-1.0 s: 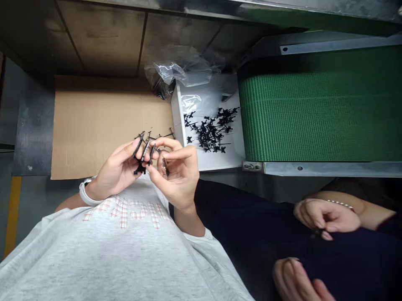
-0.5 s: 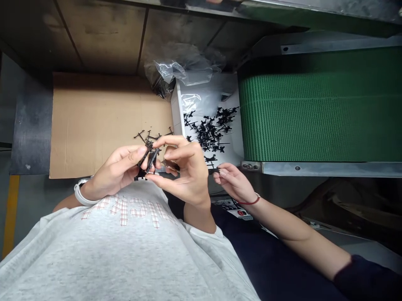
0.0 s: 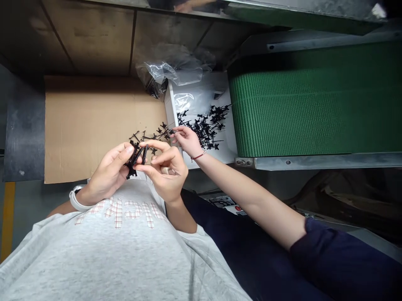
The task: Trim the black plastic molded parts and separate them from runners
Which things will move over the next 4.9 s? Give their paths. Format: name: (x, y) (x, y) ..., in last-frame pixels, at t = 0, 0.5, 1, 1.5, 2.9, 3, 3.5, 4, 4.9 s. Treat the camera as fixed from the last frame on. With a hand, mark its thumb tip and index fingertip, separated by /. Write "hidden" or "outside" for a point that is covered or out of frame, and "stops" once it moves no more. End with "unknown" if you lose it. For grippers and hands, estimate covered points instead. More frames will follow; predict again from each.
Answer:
bunch of black plastic molded parts: (135, 159) (132, 159) (128, 156) (116, 145) (112, 158) (113, 159) (116, 158) (117, 157) (122, 160)
small metal trimming knife: (165, 170) (164, 165) (160, 156) (142, 172) (131, 157) (132, 158) (134, 159) (137, 157) (140, 161)
left hand: (137, 145)/(137, 156) (139, 148)/(143, 154) (133, 144)/(134, 153) (118, 135)/(122, 145) (115, 154)/(122, 165) (115, 154)/(122, 167) (116, 156)/(121, 168) (120, 156)/(124, 168) (124, 161)/(127, 171)
right hand: (134, 163)/(155, 165) (133, 162)/(151, 157) (136, 159)/(149, 144) (143, 155)/(133, 145) (123, 171)/(123, 157) (124, 171)/(127, 158) (126, 172)/(131, 161) (126, 168)/(135, 159) (133, 171)/(137, 161)

